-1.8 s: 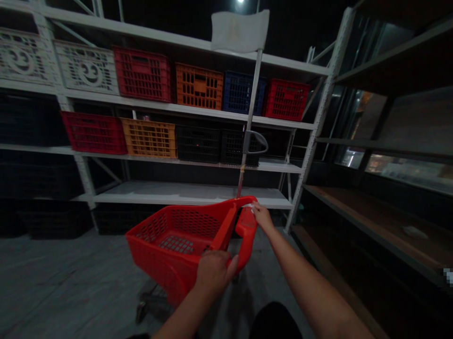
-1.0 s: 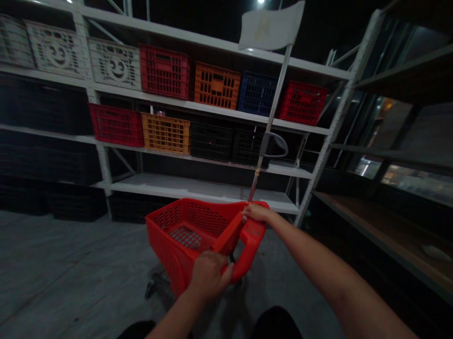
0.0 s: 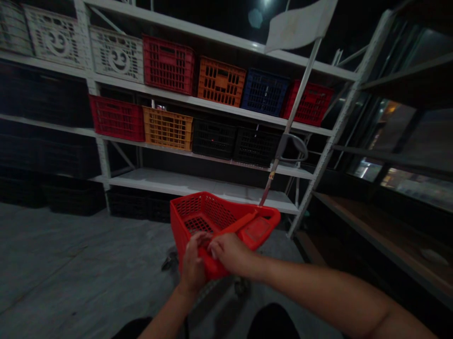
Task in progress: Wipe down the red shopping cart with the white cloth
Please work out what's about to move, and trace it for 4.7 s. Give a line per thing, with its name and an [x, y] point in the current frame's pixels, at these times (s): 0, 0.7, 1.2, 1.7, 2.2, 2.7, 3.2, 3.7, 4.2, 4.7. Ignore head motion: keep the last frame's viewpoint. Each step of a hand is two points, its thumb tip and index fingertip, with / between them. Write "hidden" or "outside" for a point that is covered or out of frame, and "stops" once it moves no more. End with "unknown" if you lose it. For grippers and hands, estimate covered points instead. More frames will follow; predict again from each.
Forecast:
red shopping cart: [212, 235] [216, 235] [218, 234] [218, 236] [220, 235] [219, 234] [221, 234] [221, 233] [226, 235] [228, 233]
white cloth: [213, 252] [258, 216] [263, 221] [240, 214] [256, 220] [256, 222] [259, 221] [258, 221] [274, 225] [270, 214]
right hand: [211, 246]/[210, 259] [258, 218]/[252, 215] [264, 222]/[257, 214] [242, 214]/[240, 221] [261, 221]/[253, 225] [258, 222]/[258, 224] [265, 223]/[262, 225] [262, 227]/[254, 224] [265, 238]/[264, 223] [273, 217]/[267, 213]

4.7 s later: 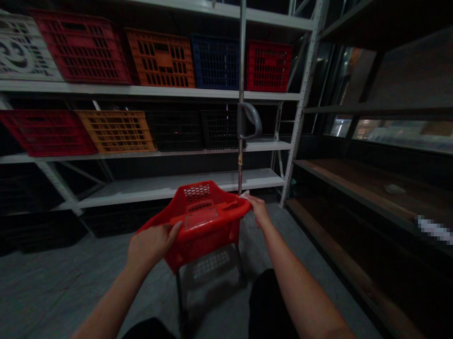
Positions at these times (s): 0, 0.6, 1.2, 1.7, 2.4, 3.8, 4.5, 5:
red shopping cart: [202, 226] [189, 222] [186, 228] [192, 232] [203, 227] [218, 239] stops
white cloth: [245, 195] [240, 201] [210, 222] [203, 200] [188, 184] hidden hidden [190, 222]
left hand: [182, 224]/[171, 235] [186, 217]/[181, 212] [203, 241]/[191, 245] [197, 248]/[183, 256] [177, 243]/[175, 244] [171, 256]/[158, 261] [171, 259]/[158, 265] [175, 252]/[158, 259]
right hand: [248, 197]/[243, 195] [246, 197]/[239, 198] [207, 224]/[206, 220] [195, 201]/[199, 200] [176, 178]/[183, 184] unknown

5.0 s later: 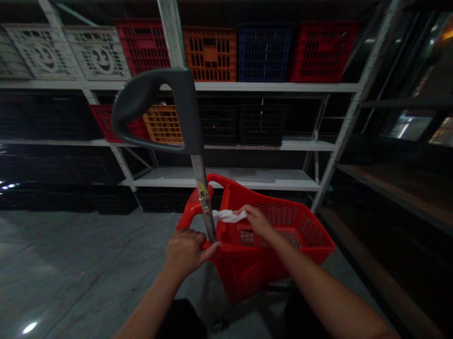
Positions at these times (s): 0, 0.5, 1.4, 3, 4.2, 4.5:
red shopping cart: [256, 240] [258, 239] [263, 232] [257, 227] [261, 216] [261, 216]
white cloth: [229, 216] [234, 241] [226, 234] [321, 236] [280, 331] outside
left hand: [217, 244]/[201, 246] [219, 238]/[205, 236] [223, 231]/[210, 229] [220, 216]/[210, 216] [274, 329]/[280, 319] outside
right hand: [242, 217]/[233, 217] [237, 246]/[231, 231] [228, 234]/[221, 229] [326, 235]/[318, 232] [276, 211]/[278, 214] [262, 220]/[264, 221]

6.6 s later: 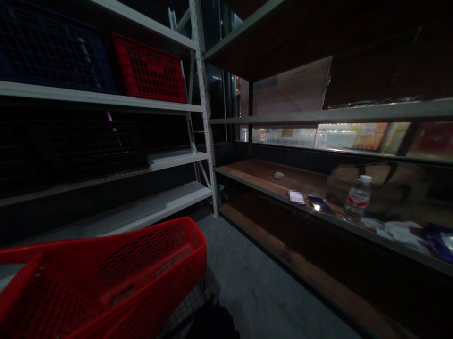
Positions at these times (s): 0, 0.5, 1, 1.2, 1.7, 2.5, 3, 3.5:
red shopping cart: [99, 287] [99, 287] [99, 287] [99, 287] [99, 287] outside outside outside

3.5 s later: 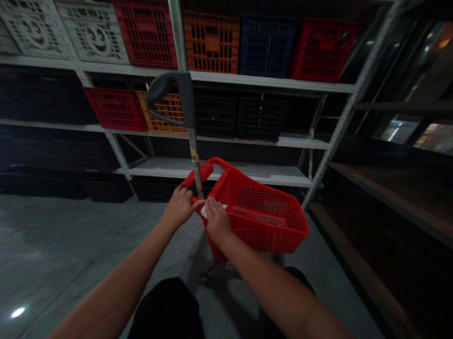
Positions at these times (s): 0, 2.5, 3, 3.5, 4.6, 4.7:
red shopping cart: [246, 213] [210, 206] [216, 207] hidden [217, 212] [217, 212]
white cloth: [208, 210] [231, 243] [231, 243] [256, 231] [246, 225] [245, 221]
left hand: [203, 201]/[194, 198] [211, 226]/[201, 214] [215, 226]/[206, 213] unknown
right hand: [212, 215]/[207, 201] [242, 252]/[231, 239] [234, 261]/[225, 246] [268, 239]/[256, 231] [249, 223]/[246, 225] [248, 219]/[246, 222]

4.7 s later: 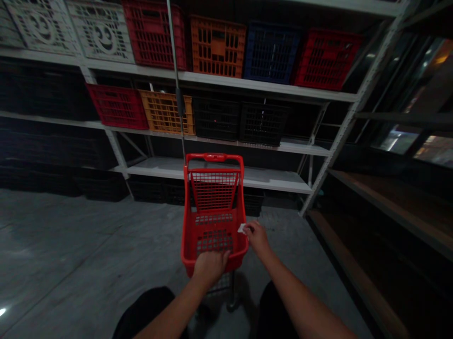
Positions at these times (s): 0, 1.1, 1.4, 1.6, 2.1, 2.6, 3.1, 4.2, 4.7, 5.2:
red shopping cart: [214, 217] [209, 223] [206, 224] [204, 223] [199, 224] [199, 218] [198, 220] [199, 228] [200, 229] [199, 225]
white cloth: [243, 228] [225, 240] [216, 250] [215, 244] [213, 238] [217, 217] [196, 243] [267, 186] [263, 199] [258, 214]
left hand: [229, 251]/[221, 263] [193, 258]/[184, 269] [188, 262]/[179, 273] [186, 260]/[176, 272] [181, 265]/[172, 275] [180, 249]/[181, 253] [194, 261]/[190, 262] [155, 270]/[152, 272] [143, 267]/[144, 263] [226, 216]/[225, 218]
right hand: [246, 226]/[243, 228] [224, 247]/[218, 248] [224, 249]/[215, 246] [222, 245]/[213, 242] [220, 246]/[209, 247] [221, 219]/[214, 219] [200, 251]/[192, 248] [269, 195]/[259, 189] [272, 210]/[259, 203] [259, 217]/[256, 214]

